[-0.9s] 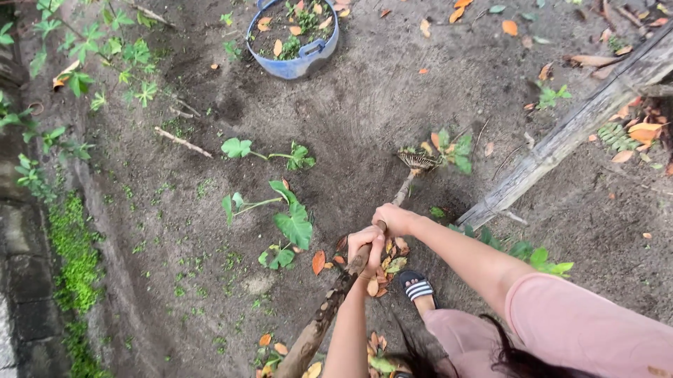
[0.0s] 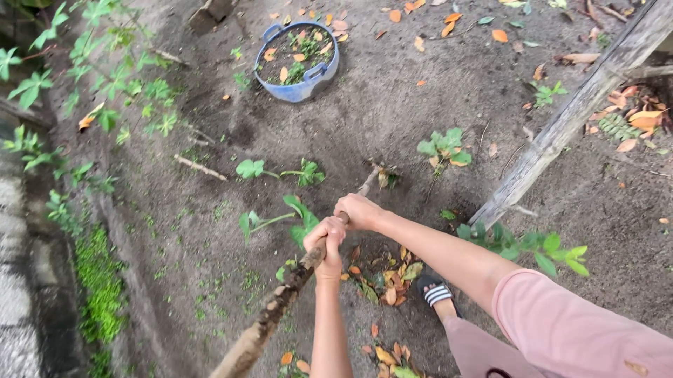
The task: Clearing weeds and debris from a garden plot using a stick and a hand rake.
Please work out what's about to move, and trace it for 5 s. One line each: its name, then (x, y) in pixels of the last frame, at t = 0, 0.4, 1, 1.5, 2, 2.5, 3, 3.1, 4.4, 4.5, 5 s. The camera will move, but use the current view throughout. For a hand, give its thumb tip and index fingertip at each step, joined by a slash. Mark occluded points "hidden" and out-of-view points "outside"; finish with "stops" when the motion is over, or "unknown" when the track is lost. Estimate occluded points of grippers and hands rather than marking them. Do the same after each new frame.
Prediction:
long wooden-handled rake: (309, 265) (354, 186) (341, 180) (292, 269) (243, 241) (311, 162) (403, 139) (414, 140) (416, 132) (398, 117) (438, 92)
left hand: (337, 225)/(336, 240) (381, 150)/(380, 160) (368, 145)/(365, 154) (319, 240)/(321, 254) (358, 236)/(355, 255) (403, 155)/(395, 173) (450, 104)/(446, 113) (463, 104)/(458, 111) (467, 93)/(470, 100) (454, 83)/(459, 90) (486, 44)/(482, 51)
right hand: (342, 225)/(344, 219) (387, 160)/(388, 155) (367, 163)/(373, 161) (334, 241)/(338, 241) (354, 236)/(360, 228) (404, 169)/(407, 164) (451, 113)/(459, 110) (462, 116)/(466, 111) (461, 117)/(470, 115) (453, 116)/(462, 112) (475, 66)/(482, 65)

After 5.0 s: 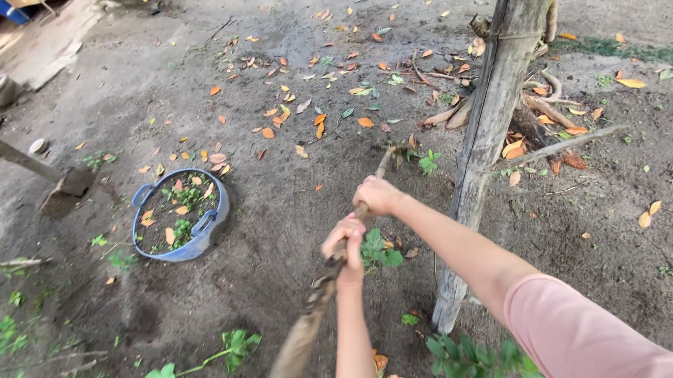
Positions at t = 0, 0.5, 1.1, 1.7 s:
long wooden-handled rake: (330, 273) (407, 237) (362, 358) outside
left hand: (358, 229)/(356, 237) (417, 207)/(414, 212) (373, 336)/(374, 349) outside
right hand: (359, 213)/(366, 210) (403, 200)/(403, 189) (379, 313)/(379, 296) outside

